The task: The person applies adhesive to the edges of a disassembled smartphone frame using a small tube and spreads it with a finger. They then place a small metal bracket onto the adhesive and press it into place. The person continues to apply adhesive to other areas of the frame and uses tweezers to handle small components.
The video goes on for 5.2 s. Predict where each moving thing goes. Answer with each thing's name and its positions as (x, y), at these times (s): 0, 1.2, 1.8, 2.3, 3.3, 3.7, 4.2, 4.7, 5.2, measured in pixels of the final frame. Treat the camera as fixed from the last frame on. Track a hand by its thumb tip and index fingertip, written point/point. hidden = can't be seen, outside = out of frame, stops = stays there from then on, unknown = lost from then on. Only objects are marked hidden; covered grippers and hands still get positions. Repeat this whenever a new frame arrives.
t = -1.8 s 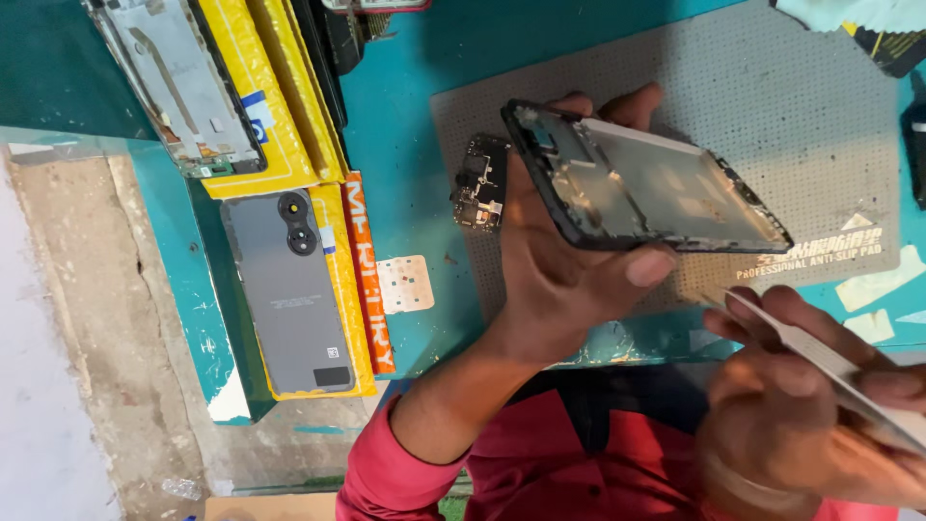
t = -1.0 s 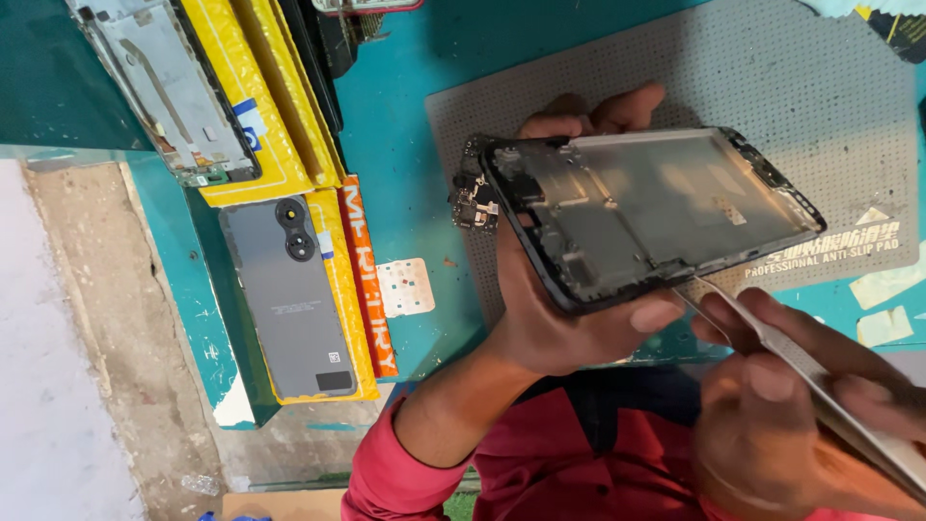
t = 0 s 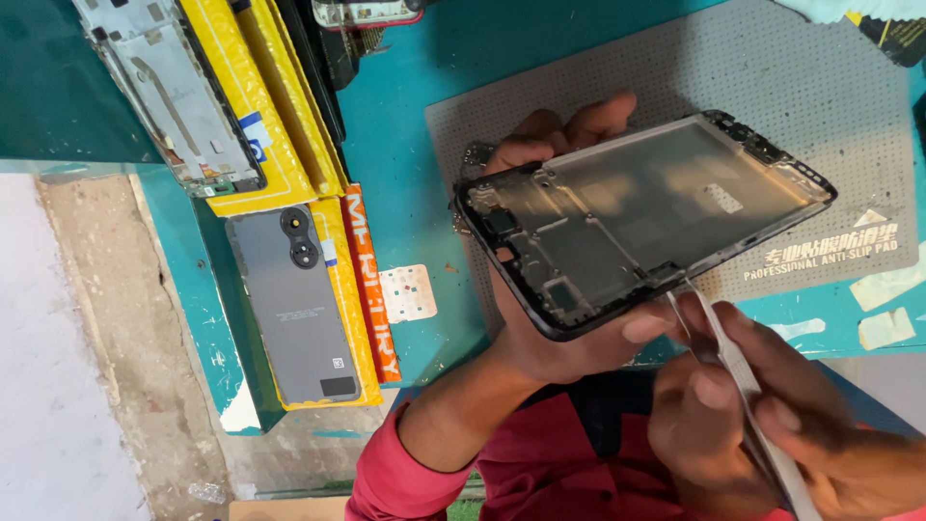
black-edged smartphone frame: (644, 220) (634, 240) (642, 238) (646, 233) (579, 273) (566, 271) (557, 272) (566, 272) (602, 206)
metal tweezers: (748, 391) (807, 381) (786, 391) (757, 392) (733, 426) (706, 420) (673, 418) (684, 416) (918, 125)
left hand: (668, 332)/(559, 175) (663, 347)/(563, 185) (666, 342)/(567, 188) (655, 344)/(560, 169) (481, 297)/(473, 281) (450, 292)/(454, 284) (448, 295)/(443, 284) (565, 308)/(455, 258) (534, 305)/(518, 147)
right hand: (756, 392)/(710, 343) (841, 391)/(748, 348) (785, 373)/(702, 330) (742, 393)/(706, 330) (751, 432)/(657, 351) (719, 431)/(669, 349) (644, 407)/(650, 344) (694, 431)/(666, 351) (822, 191)/(826, 194)

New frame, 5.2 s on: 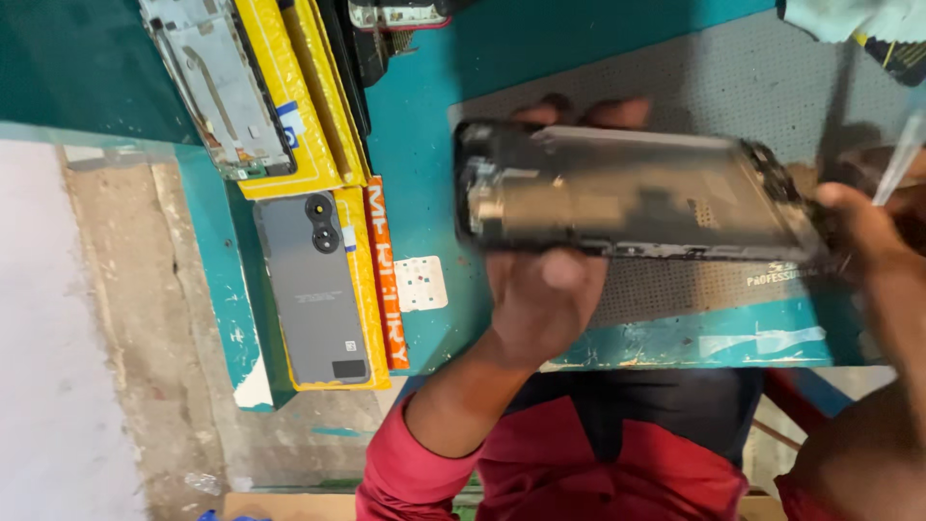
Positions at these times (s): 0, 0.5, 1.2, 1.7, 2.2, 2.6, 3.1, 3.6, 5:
black-edged smartphone frame: (629, 192) (658, 205) (663, 202) (662, 188) (643, 192) (662, 200) (662, 196) (654, 199) (649, 205)
metal tweezers: (900, 156) (784, 152) stops
small blue cap: hidden hidden (603, 181) (598, 179) (576, 181) (589, 175) (588, 174) (590, 177) hidden
left hand: (566, 275)/(553, 141) (643, 253)/(633, 148) (669, 278)/(648, 160) (674, 272)/(644, 158) (672, 243)/(628, 147) (668, 240)/(632, 147) (670, 250)/(627, 145) (668, 246)/(628, 145) (656, 261)/(611, 152)
right hand: (814, 213)/(817, 217) (779, 325)/(824, 243) (675, 302)/(722, 269) (672, 295)/(718, 269) (714, 226)/(693, 219) (702, 255)/(724, 234) (700, 262)/(725, 243) (711, 246)/(699, 235) outside

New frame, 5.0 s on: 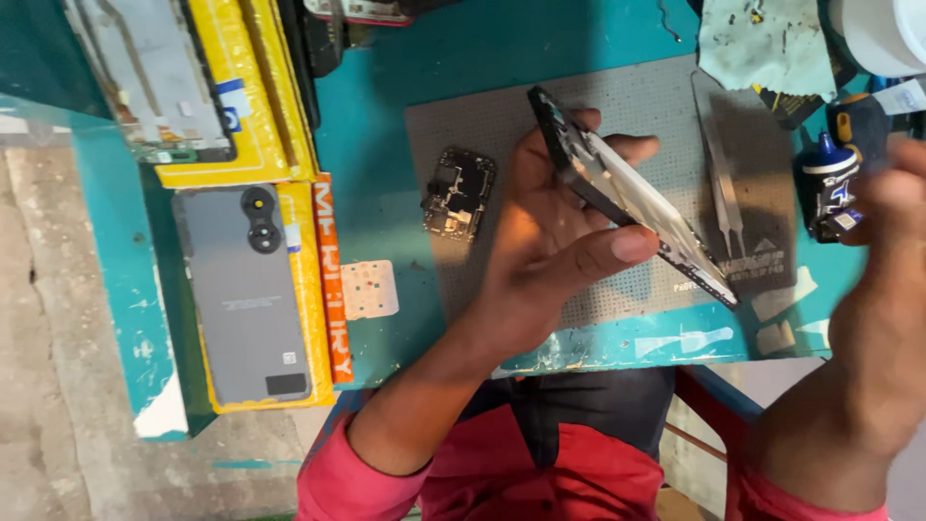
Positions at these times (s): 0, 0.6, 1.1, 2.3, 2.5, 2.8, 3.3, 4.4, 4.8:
black-edged smartphone frame: (628, 197) (644, 208) (650, 215) (648, 217) (648, 218) (650, 218) (652, 223) (654, 221) (646, 218)
metal tweezers: (718, 166) (852, 220) (826, 276) (800, 301) (800, 301) (802, 301) (801, 306) (808, 313) (807, 315)
left hand: (638, 249)/(588, 148) (638, 267)/(601, 149) (654, 277)/(622, 159) (659, 284)/(627, 170) (658, 285)/(627, 169) (662, 288)/(629, 172) (664, 286)/(633, 174) (666, 285)/(630, 169) (658, 285)/(624, 170)
right hand: (841, 194)/(848, 172) (829, 228)/(805, 232) (876, 302)/(817, 293) (846, 352)/(791, 288) (844, 353)/(793, 288) (842, 351)/(794, 283) (842, 359)/(781, 284) (849, 356)/(797, 302) (870, 355)/(799, 305)

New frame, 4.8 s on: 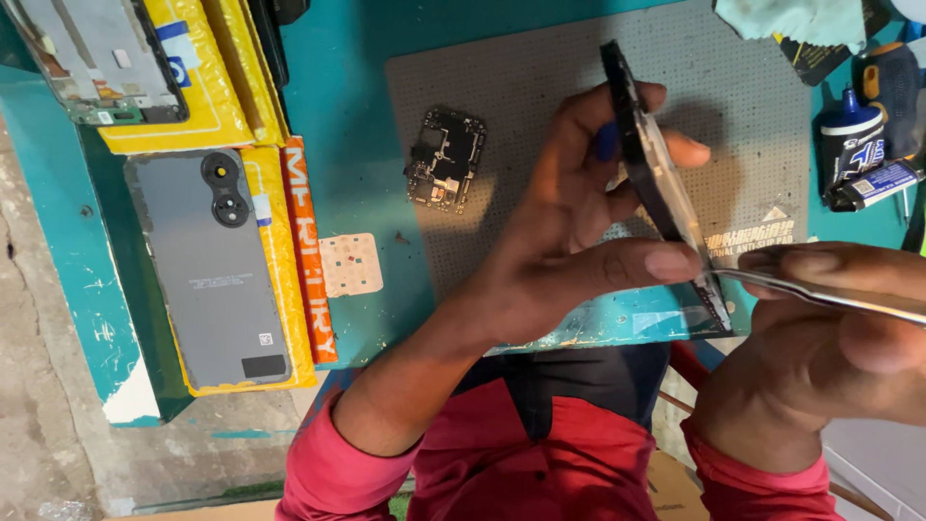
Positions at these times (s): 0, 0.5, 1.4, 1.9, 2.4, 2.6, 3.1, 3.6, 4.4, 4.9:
black-edged smartphone frame: (661, 188) (660, 186) (648, 190) (629, 192) (620, 181) (621, 183) (632, 191) (619, 183) (639, 185) (636, 176)
metal tweezers: (832, 295) (830, 300) (887, 236) (674, 162) stops
adhesive tube with blue nozzle: (855, 151) (855, 151) (855, 151) (855, 151) (876, 152) (862, 134) (811, 157) (881, 235) (835, 291) (833, 280)
small blue cap: (606, 142) (604, 139) hidden hidden hidden hidden hidden hidden (571, 146) (566, 134)
left hand: (673, 270)/(637, 129) (685, 274)/(635, 124) (663, 253)/(618, 117) (629, 247)/(609, 105) (613, 243)/(581, 93) (614, 242)/(581, 92) (637, 252)/(606, 103) (637, 243)/(580, 121) (666, 247)/(604, 124) (670, 250)/(636, 166)
right hand: (905, 344)/(824, 285) (851, 310)/(803, 276) (912, 265)/(872, 226) (723, 213)/(733, 176) (857, 192)/outside (845, 190)/(918, 177) (833, 178)/(886, 161) (904, 250)/(876, 219) (900, 330)/(868, 252) (881, 330)/(871, 254)

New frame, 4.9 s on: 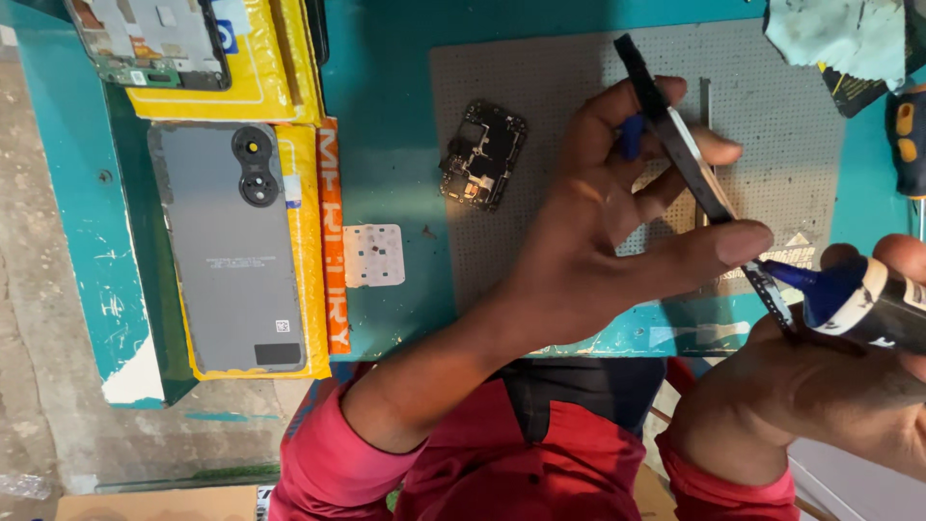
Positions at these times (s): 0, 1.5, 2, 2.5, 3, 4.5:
adhesive tube with blue nozzle: (875, 304) (875, 307) (900, 328) (881, 311) (860, 331) (881, 317)
left hand: (733, 262)/(698, 175) (740, 265)/(654, 128) (732, 262)/(660, 133) stops
right hand: outside/(911, 281) outside/(918, 310) outside outside/(910, 301) (915, 359)/(910, 323) outside

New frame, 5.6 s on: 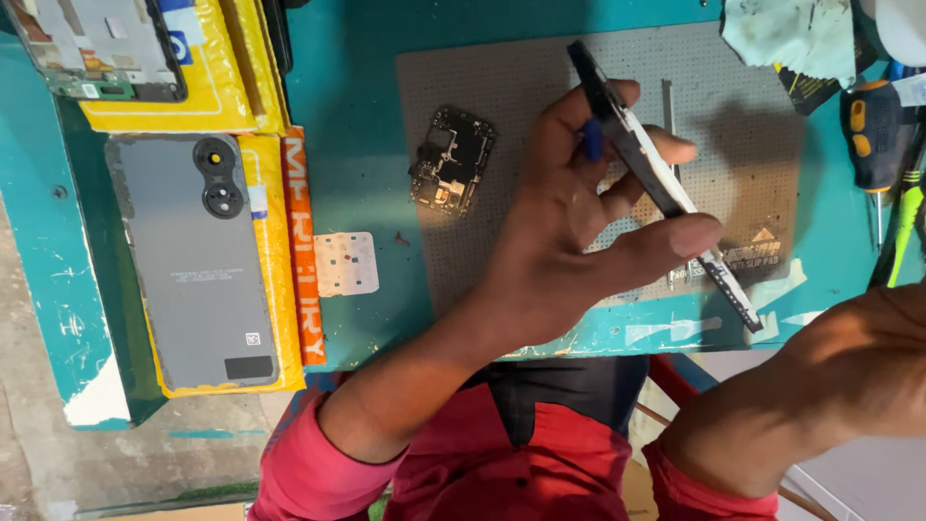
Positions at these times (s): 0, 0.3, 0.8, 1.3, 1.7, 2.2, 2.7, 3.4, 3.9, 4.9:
black-edged smartphone frame: (660, 185) (669, 195) (663, 201) (674, 196) (670, 186) (667, 183) (683, 191) (675, 188) (679, 186) (674, 179)
adhesive tube with blue nozzle: (902, 328) (915, 334) (846, 198) (842, 181) stops
small blue cap: (592, 140) (596, 143) (603, 148) (610, 152) (612, 143) (605, 146) (616, 142) (609, 143) (610, 144) (601, 141)
left hand: (693, 251)/(627, 120) (691, 262)/(635, 132) (684, 258)/(647, 124) (681, 235)/(637, 134) (688, 248)/(642, 119) (682, 260)/(638, 131) (685, 276)/(649, 127) (684, 284)/(639, 134) (683, 286)/(640, 134) (686, 284)/(633, 137)

